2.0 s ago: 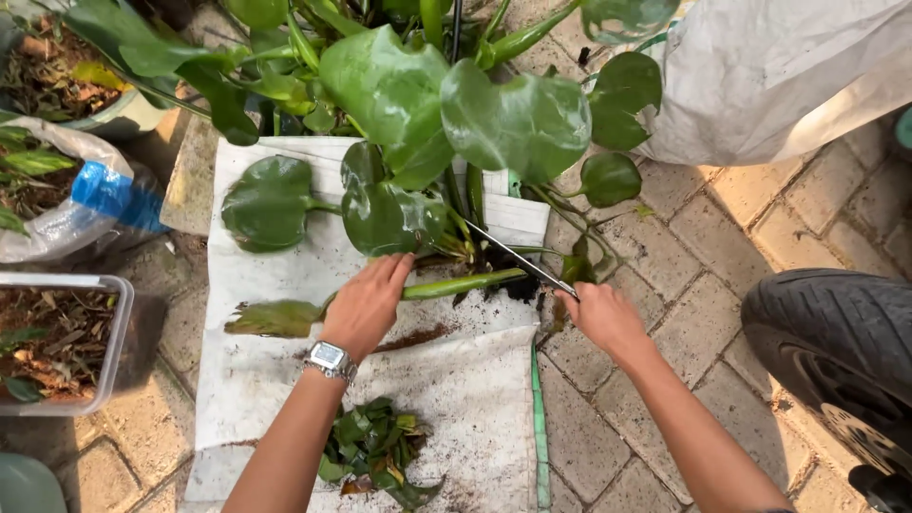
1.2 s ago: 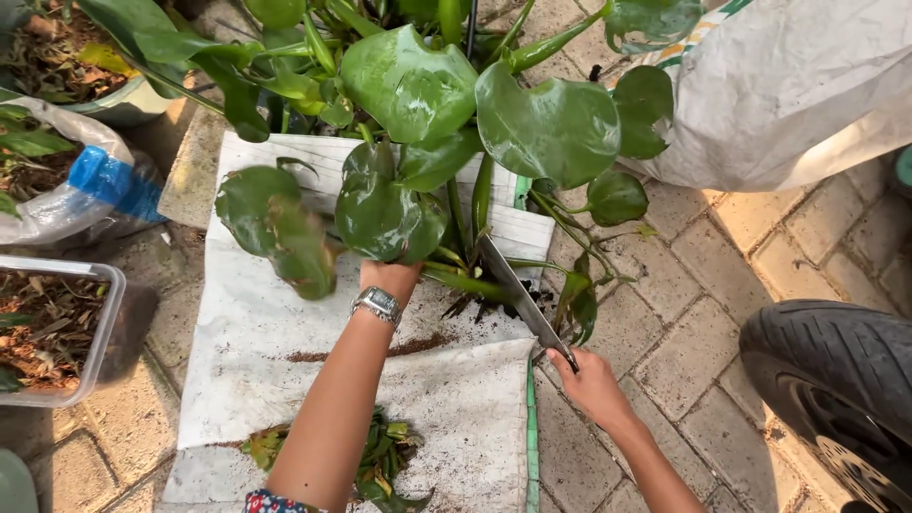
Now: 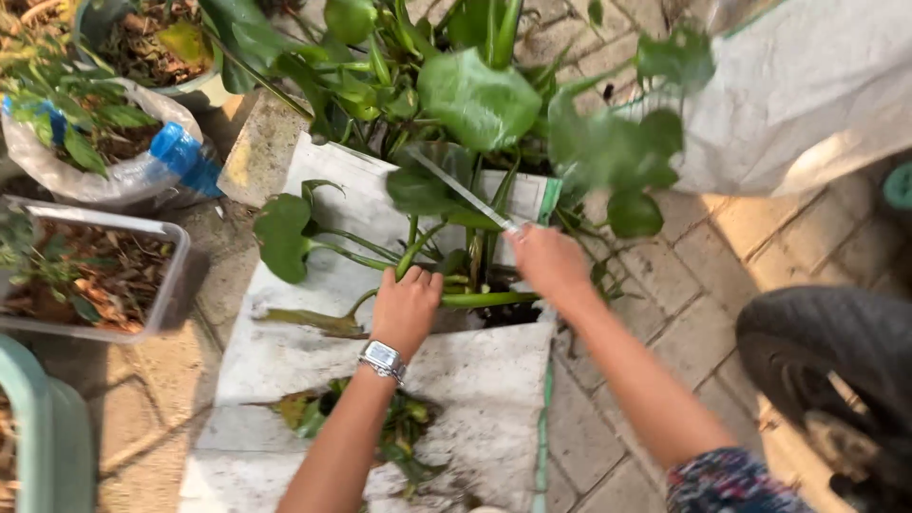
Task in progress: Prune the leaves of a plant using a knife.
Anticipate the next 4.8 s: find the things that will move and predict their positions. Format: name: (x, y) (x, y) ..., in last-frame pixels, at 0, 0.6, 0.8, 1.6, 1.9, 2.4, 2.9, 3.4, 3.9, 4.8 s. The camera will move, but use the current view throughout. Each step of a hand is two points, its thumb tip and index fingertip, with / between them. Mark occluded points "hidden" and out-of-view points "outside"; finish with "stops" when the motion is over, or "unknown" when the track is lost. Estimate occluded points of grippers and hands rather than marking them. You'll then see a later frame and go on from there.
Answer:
long knife with black handle: (473, 200) (483, 206) (444, 191) (468, 242) (519, 250) (514, 262) (582, 251) (507, 362) (449, 369) (463, 397)
water hyacinth plant with dark roots: (406, 271) (403, 280) (404, 282) (413, 289) (410, 298) (406, 293) (369, 244) (68, 505) (265, 470) (291, 448)
left hand: (431, 296)/(434, 289) (431, 307)/(434, 300) (435, 307)/(439, 294) (434, 329)/(436, 314) (426, 329)/(430, 311) (405, 332)/(414, 315) (331, 273)/(337, 262) outside outside/(287, 489) (310, 437)/(361, 418)
right hand: (510, 237)/(530, 249) (516, 246)/(539, 254) (498, 243)/(521, 250) (517, 263)/(525, 260) (541, 272)/(555, 274) (564, 291)/(571, 283) (602, 305)/(614, 329) (518, 373)/(533, 383) (492, 394)/(513, 396) (502, 435)/(529, 447)

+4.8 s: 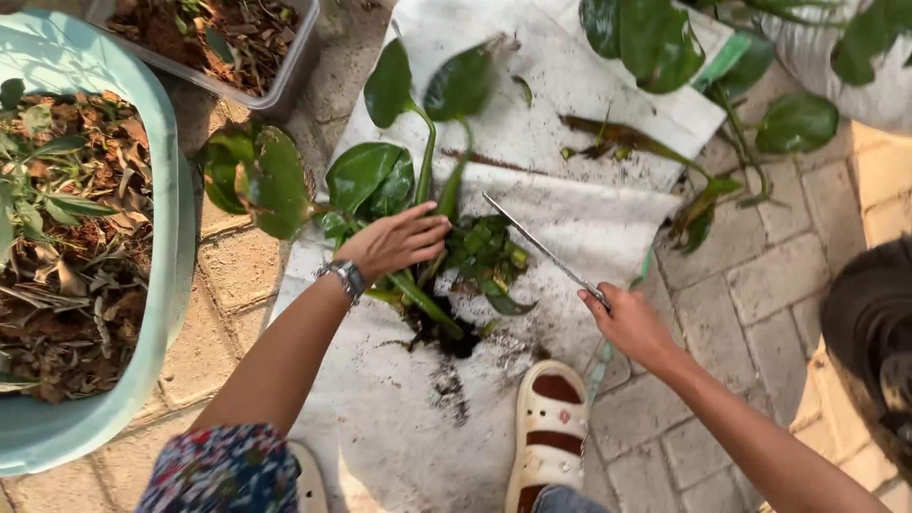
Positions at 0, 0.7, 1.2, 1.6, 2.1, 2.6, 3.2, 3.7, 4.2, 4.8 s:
long knife with black handle: (549, 254) (583, 309) (601, 349) (542, 362) (552, 325) (548, 287) (510, 267) (475, 263) stops
water hyacinth plant with dark roots: (388, 242) (339, 250) (348, 314) (339, 321) (340, 330) (322, 343) (337, 346) (336, 350) stops
left hand: (388, 244)/(445, 242) (369, 290)/(388, 253) (389, 332)/(392, 312) (398, 346)/(395, 314) (397, 342)/(390, 320) (385, 344)/(357, 326) (394, 333)/(384, 322) (407, 337)/(384, 324) (405, 350)/(383, 329) (396, 345)/(385, 327)
right hand: (583, 298)/(602, 316) (608, 362)/(621, 380) (607, 373)/(632, 378) (587, 402)/(625, 412) (597, 374)/(628, 370) (573, 324)/(586, 326) (534, 322)/(534, 339) (507, 314)/(513, 321) (501, 315)/(507, 321) (501, 314)/(507, 331)

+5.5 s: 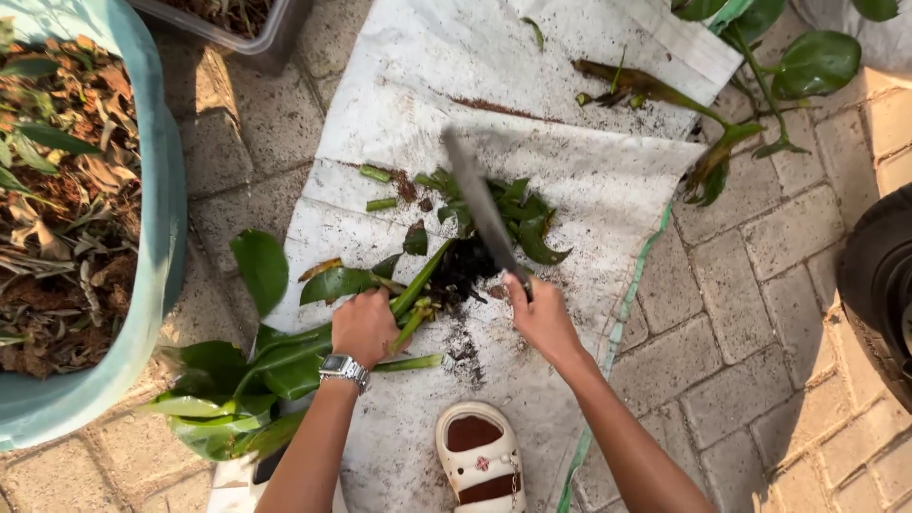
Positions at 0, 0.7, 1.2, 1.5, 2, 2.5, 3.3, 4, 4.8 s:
long knife with black handle: (490, 225) (509, 183) (497, 190) (467, 257) (470, 270) (489, 238) (478, 224) (480, 215) (502, 229)
water hyacinth plant with dark roots: (331, 339) (333, 341) (331, 340) (329, 338) (325, 333) (314, 316) (315, 322) stops
left hand: (410, 327)/(385, 311) (410, 338)/(386, 304) (408, 339)/(383, 301) (409, 338)/(384, 300) (408, 346)/(383, 295) (406, 326)/(389, 277) (382, 335)/(401, 289) (380, 331)/(398, 286) (389, 317)/(404, 293)
right hand: (505, 289)/(506, 302) (508, 274)/(503, 298) (505, 288)/(503, 312) (495, 310)/(499, 329) (498, 301)/(498, 306) (513, 302)/(513, 326) (497, 291)/(499, 316) (490, 293)/(483, 310) (517, 289)/(508, 304)

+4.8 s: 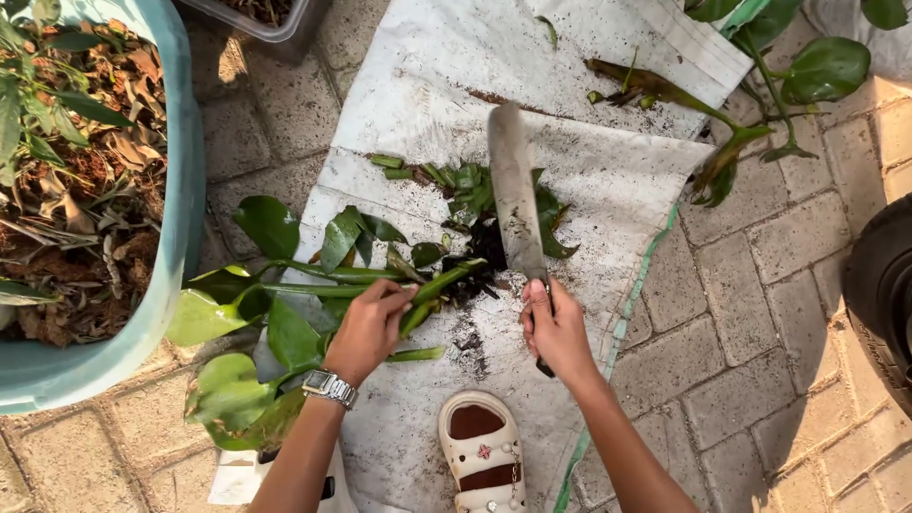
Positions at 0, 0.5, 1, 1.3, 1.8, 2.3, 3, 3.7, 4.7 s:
long knife with black handle: (520, 228) (465, 250) (447, 261) (473, 280) (458, 256) (475, 247) (500, 208) (465, 257) (455, 263)
left hand: (404, 310)/(420, 287) (403, 306)/(414, 289) (409, 303)/(418, 288) (414, 302)/(422, 288) (431, 314)/(408, 259) (429, 307)/(409, 262) stops
right hand: (532, 287)/(522, 303) (491, 306)/(498, 315) (481, 318)/(488, 331) (492, 320)/(502, 348) (489, 296)/(502, 322) (505, 307)/(515, 323) (505, 290)/(499, 308) (494, 304)/(490, 313) (485, 307)/(481, 320)

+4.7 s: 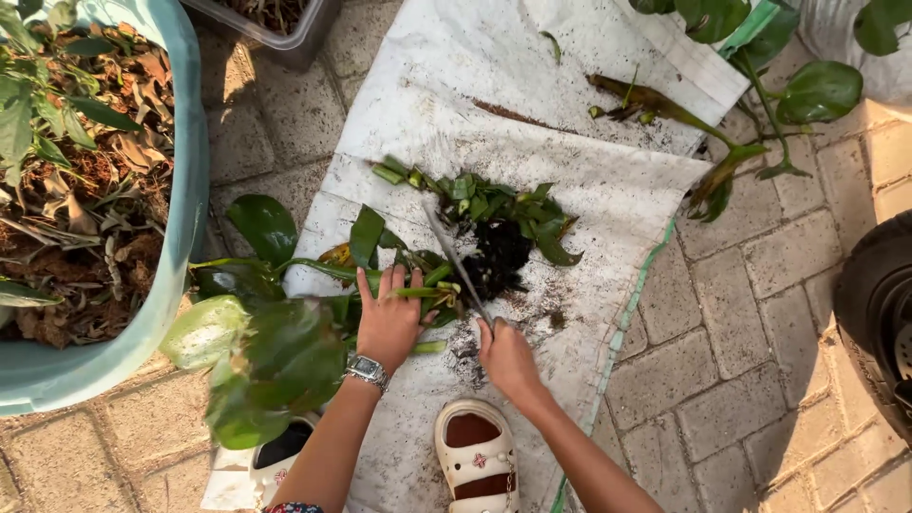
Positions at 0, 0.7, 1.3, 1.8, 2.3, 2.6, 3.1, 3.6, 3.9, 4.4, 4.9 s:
long knife with black handle: (460, 271) (457, 271) (539, 204) (468, 257) (472, 262) (482, 241) (475, 253) (465, 262) (485, 229) (480, 262) (497, 254)
water hyacinth plant with dark roots: (325, 322) (326, 322) (327, 319) (328, 324) (326, 325) (328, 327) (323, 321) (323, 326) (325, 326) (320, 321) (334, 338)
right hand: (490, 314)/(485, 327) (478, 317)/(480, 337) (523, 300)/(514, 324) (482, 301)/(486, 328) (494, 303)/(490, 321) (495, 301)/(501, 323) (488, 303)/(490, 335) (484, 308)/(489, 336) (492, 297)/(486, 318) (504, 310)/(506, 335) (521, 319)/(524, 335)

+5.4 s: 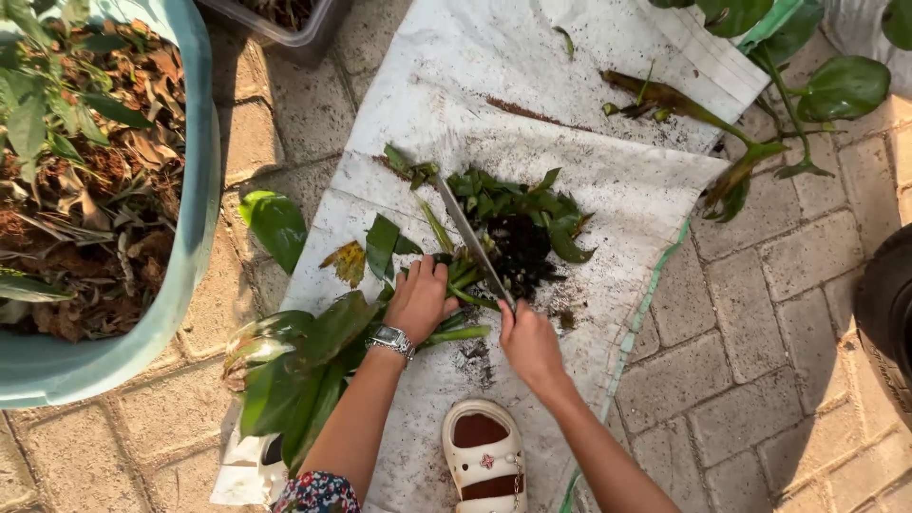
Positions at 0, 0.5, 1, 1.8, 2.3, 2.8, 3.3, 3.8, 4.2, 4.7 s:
long knife with black handle: (477, 249) (469, 253) (464, 253) (499, 196) (505, 198) (467, 249) (504, 200) (467, 245) (530, 221) (473, 240)
water hyacinth plant with dark roots: (342, 342) (346, 343) (342, 340) (338, 336) (337, 340) (335, 337) (327, 329) (315, 342) (339, 300) (334, 304)
left hand: (453, 302)/(439, 273) (453, 304)/(442, 275) (448, 303)/(436, 268) (447, 305)/(438, 273) (446, 309)/(442, 274) (434, 307)/(440, 271) (423, 294)/(433, 272) (411, 292)/(419, 274) (437, 271)/(446, 247) (452, 295)/(450, 239)
right hand: (505, 303)/(512, 319) (497, 308)/(502, 321) (492, 305)/(501, 323) (506, 277)/(509, 297) (510, 278)/(508, 299) (493, 298)/(505, 312) (509, 281)/(509, 303) (492, 297)/(498, 317) (529, 291)/(525, 312) (495, 303)/(501, 317)

